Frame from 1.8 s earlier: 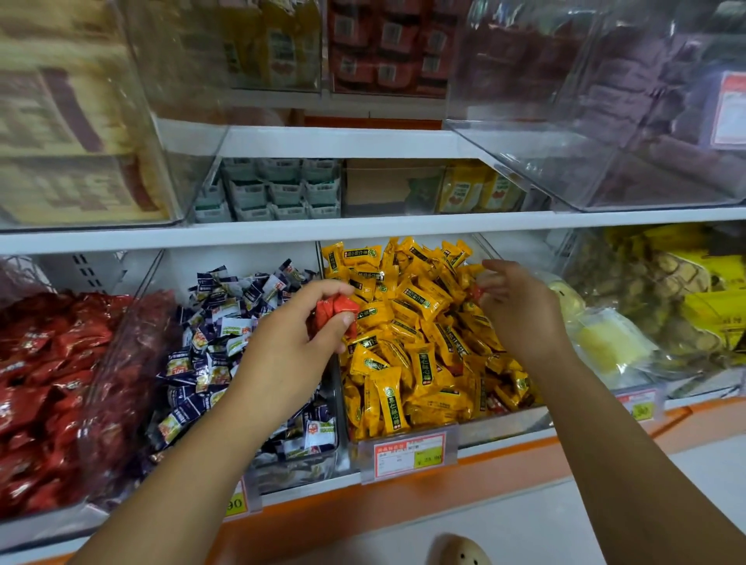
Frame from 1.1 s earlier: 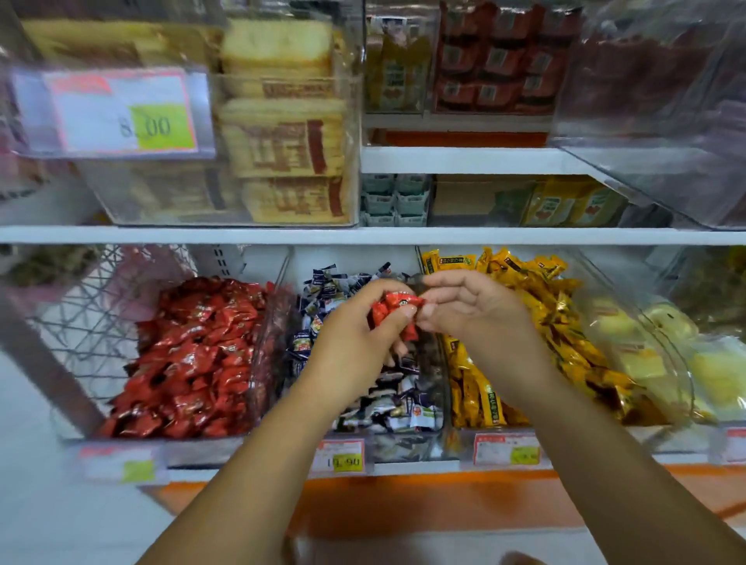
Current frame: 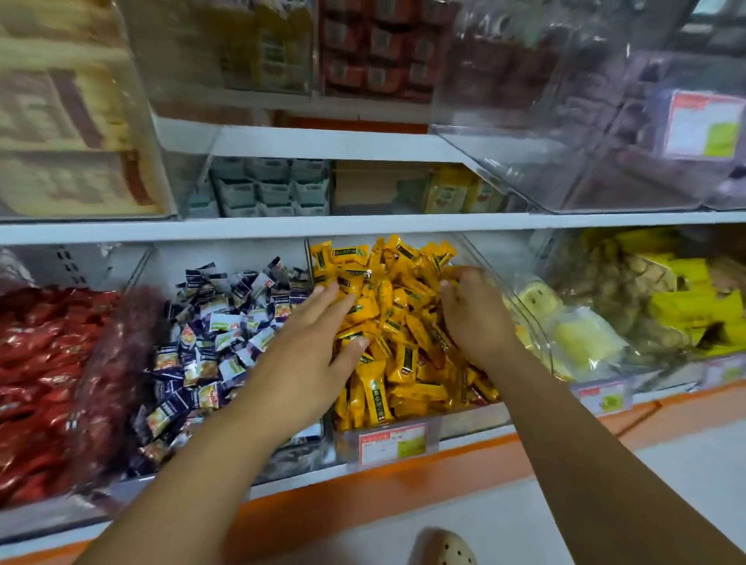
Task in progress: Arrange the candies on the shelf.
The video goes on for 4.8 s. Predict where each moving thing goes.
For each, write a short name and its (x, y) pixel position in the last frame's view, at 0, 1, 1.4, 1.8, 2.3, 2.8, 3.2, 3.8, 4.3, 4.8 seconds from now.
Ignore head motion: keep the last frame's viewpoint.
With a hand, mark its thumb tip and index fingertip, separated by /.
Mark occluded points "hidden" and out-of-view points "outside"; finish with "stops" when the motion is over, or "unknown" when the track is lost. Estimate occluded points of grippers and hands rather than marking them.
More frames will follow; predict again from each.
blue and white wrapped candy: hidden hidden hidden (380, 299) (357, 293) (331, 284) (320, 272) (310, 290) (324, 309) (302, 297)
blue and white wrapped candy: hidden hidden hidden hidden hidden hidden hidden hidden (383, 301) (330, 280)
left hand: (366, 336)/(354, 280) (354, 333)/(344, 280) (358, 335)/(346, 278) (373, 323)/(364, 261) (361, 300)/(366, 274) (339, 294)/(349, 276) (327, 282)/(339, 266) (319, 299)/(329, 288) (370, 315)/(357, 298) (339, 285)/(330, 302)
right hand: (442, 281)/(444, 275) (411, 281)/(417, 273) (417, 289)/(415, 268) (421, 347)/(384, 307) (386, 368)/(376, 309) (408, 313)/(412, 265) (389, 337)/(381, 326) (384, 356)/(390, 315) (384, 297)/(377, 286) (400, 274)/(416, 313)

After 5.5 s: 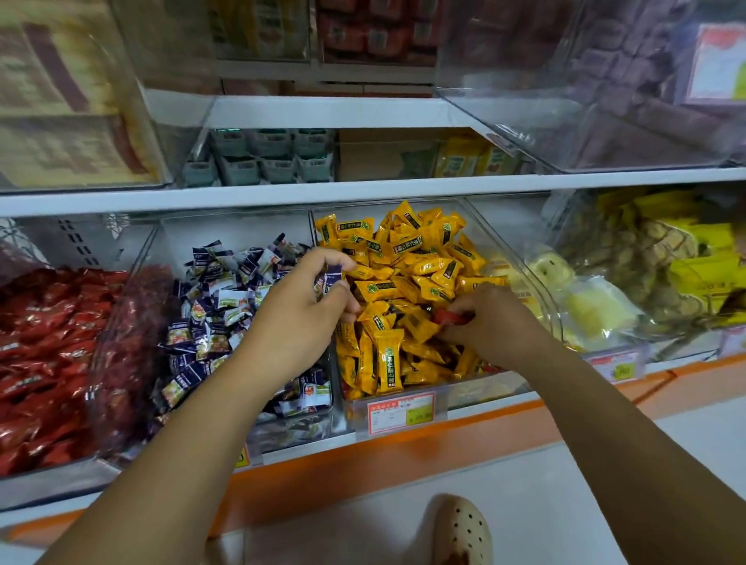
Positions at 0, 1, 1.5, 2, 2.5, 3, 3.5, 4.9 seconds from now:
red wrapped candy: (449, 316) (249, 296) hidden hidden hidden hidden hidden hidden
red wrapped candy: hidden hidden hidden hidden hidden (390, 297) (366, 291) (322, 286)
left hand: (346, 277)/(359, 265) (258, 298)/(263, 280) (95, 310)/(76, 264) (359, 349)/(344, 273) (355, 365)/(348, 280) (353, 365)/(348, 279) (369, 303)/(373, 272) (326, 289)/(337, 285)
right hand: (437, 330)/(446, 335) (258, 307)/(234, 262) (322, 265)/(302, 257) (354, 350)/(356, 301) (393, 285)/(388, 255) (384, 298)/(380, 289) (368, 286)/(358, 275) (367, 321)/(360, 317)

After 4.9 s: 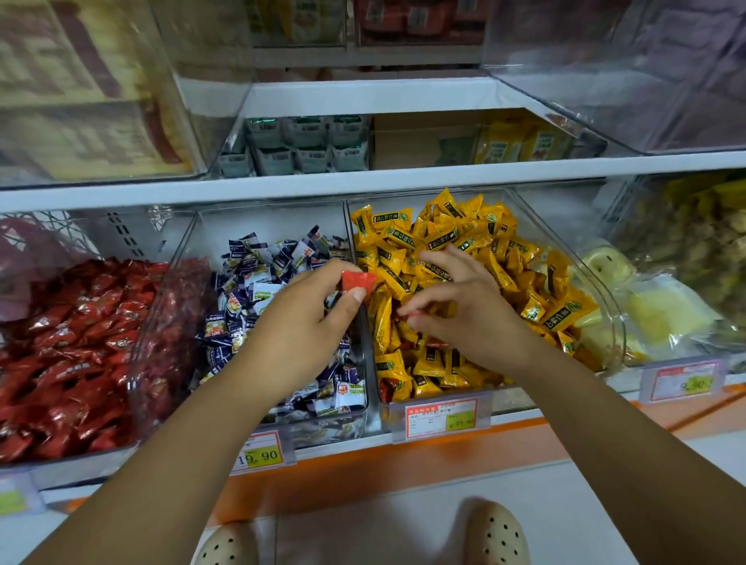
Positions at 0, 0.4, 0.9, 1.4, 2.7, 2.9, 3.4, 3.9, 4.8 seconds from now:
red wrapped candy: (358, 282) (364, 288) (327, 281) (323, 278) (317, 269) (315, 272) (294, 287) (313, 286) (8, 293)
red wrapped candy: hidden (379, 289) (350, 282) (343, 279) (347, 269) (348, 274) (331, 289) (341, 287) (46, 281)
red wrapped candy: hidden hidden hidden (411, 281) (329, 254) (328, 258) (309, 273) (328, 273) (19, 276)
bunch of red wrapped candies: hidden hidden hidden hidden (376, 308) (377, 316) (373, 302) (398, 307) (102, 270)
left hand: (362, 286)/(374, 281) (396, 297)/(387, 286) (351, 283)/(355, 277) (345, 275)/(348, 269) (339, 258)/(346, 259) (339, 262)/(345, 266) (321, 279)/(327, 278) (334, 280)/(345, 273) (43, 283)/(38, 273)
right hand: (404, 319)/(397, 315) (387, 286)/(401, 267) (396, 313)/(388, 282) (414, 287)/(408, 282) (452, 255)/(464, 215) (371, 335)/(364, 304) (374, 323)/(368, 307) (398, 306)/(384, 297) (129, 264)/(109, 248)

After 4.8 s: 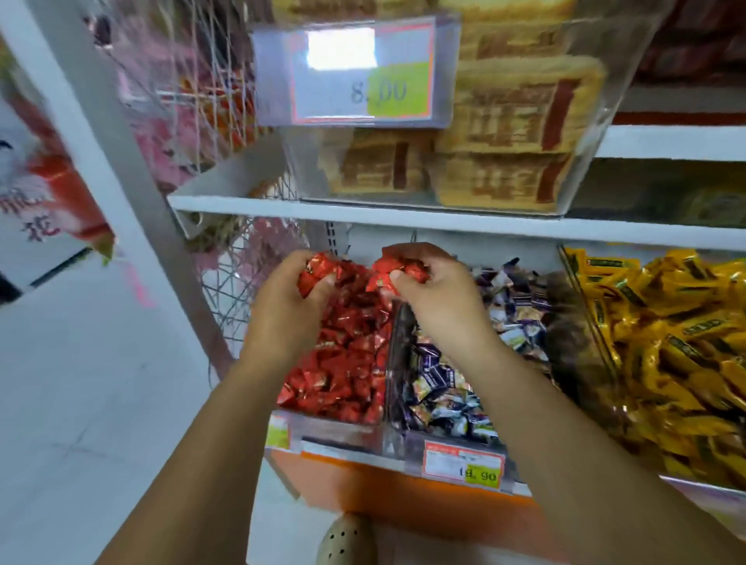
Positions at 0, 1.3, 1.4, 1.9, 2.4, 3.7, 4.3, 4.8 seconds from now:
bunch of red wrapped candies: hidden hidden (625, 306) (625, 306) (602, 304) (717, 324) (638, 303) (618, 306)
left hand: (333, 274)/(333, 266) (653, 388)/(620, 310) (653, 390)/(621, 312) (649, 391)/(620, 315) (640, 392)/(619, 316) (653, 338)/(648, 284) (580, 291)/(598, 287) (562, 292)/(575, 289)
right hand: (395, 271)/(382, 254) (658, 334)/(629, 310) (638, 346)/(603, 326) (626, 333)/(626, 307) (569, 314)/(580, 280) (648, 340)/(638, 304) (635, 336)/(617, 338) (580, 349)/(570, 335)

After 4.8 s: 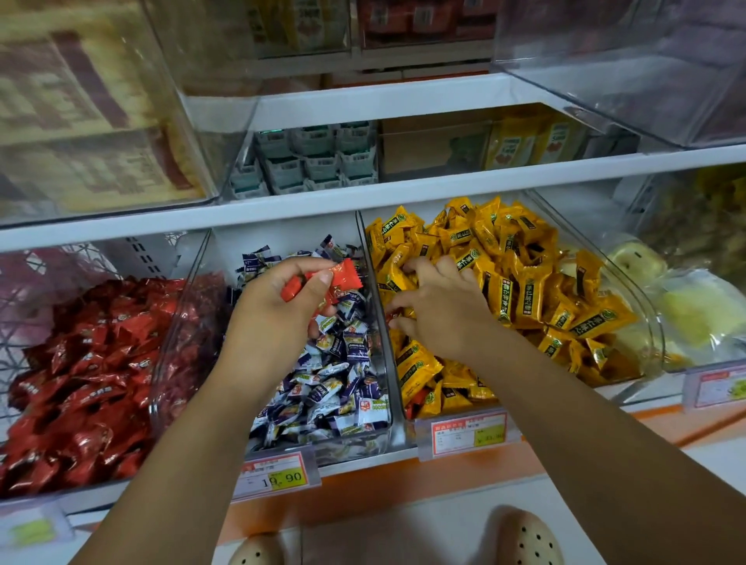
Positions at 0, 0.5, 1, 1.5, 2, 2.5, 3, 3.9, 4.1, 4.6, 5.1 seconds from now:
bunch of red wrapped candies: (329, 280) (340, 291) (353, 288) (328, 284) (332, 296) (330, 296) (82, 313) hidden hidden hidden hidden
red wrapped candy: hidden (396, 281) (386, 299) (362, 291) (365, 305) (368, 307) (169, 308) hidden hidden hidden hidden
red wrapped candy: (415, 401) (415, 401) (415, 401) (415, 401) (408, 384) (405, 347) (257, 275) hidden hidden hidden hidden
left hand: (326, 268)/(338, 263) (353, 278)/(361, 277) (379, 281)/(382, 278) (352, 276)/(355, 270) (359, 291)/(360, 286) (360, 293)/(363, 292) (158, 299)/(157, 295) (197, 302)/(201, 260) (351, 322)/(356, 272) (408, 331)/(407, 279) (409, 334)/(407, 284)
right hand: (385, 314)/(380, 301) (400, 277)/(398, 275) (425, 377)/(405, 351) (418, 311)/(408, 300) (398, 402)/(395, 369) (404, 344)/(397, 335) (274, 268)/(272, 261) (335, 263)/(308, 258) (490, 281)/(472, 281) (476, 345)/(450, 315) (468, 310)/(450, 297)

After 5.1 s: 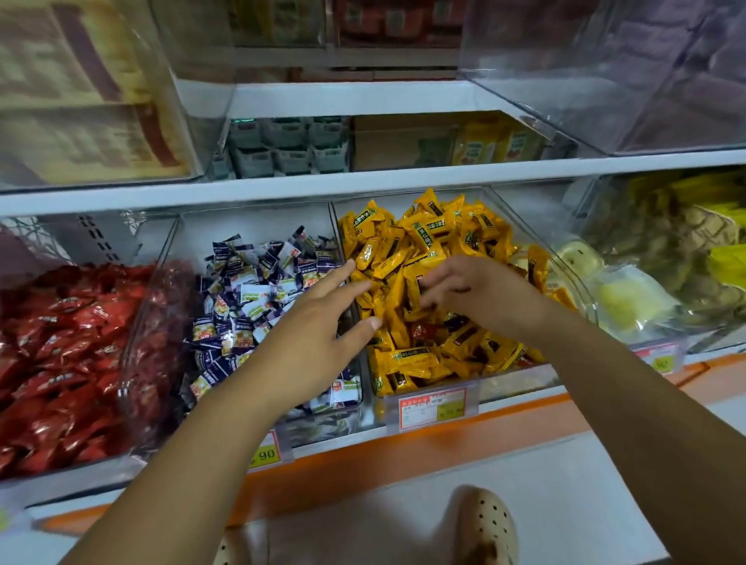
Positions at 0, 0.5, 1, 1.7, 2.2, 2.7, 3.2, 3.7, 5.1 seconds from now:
red wrapped candy: (422, 332) (422, 334) (398, 293) (387, 293) (240, 272) hidden hidden hidden hidden
blue and white wrapped candy: hidden hidden (460, 325) (460, 325) (304, 281) hidden hidden hidden hidden
left hand: (380, 317)/(378, 271) (382, 318)/(380, 273) (395, 301)/(406, 279) (388, 301)/(400, 281) (248, 282)/(253, 262) (33, 332)/(41, 270) (319, 313)/(327, 269) (482, 350)/(474, 287) (481, 311)/(494, 283)
right hand: (433, 297)/(417, 285) (421, 313)/(423, 318) (424, 271)/(418, 286) (449, 299)/(453, 312) (335, 254)/(331, 246) (288, 259)/(276, 251) (492, 285)/(470, 289) (496, 329)/(467, 292) (480, 307)/(474, 305)

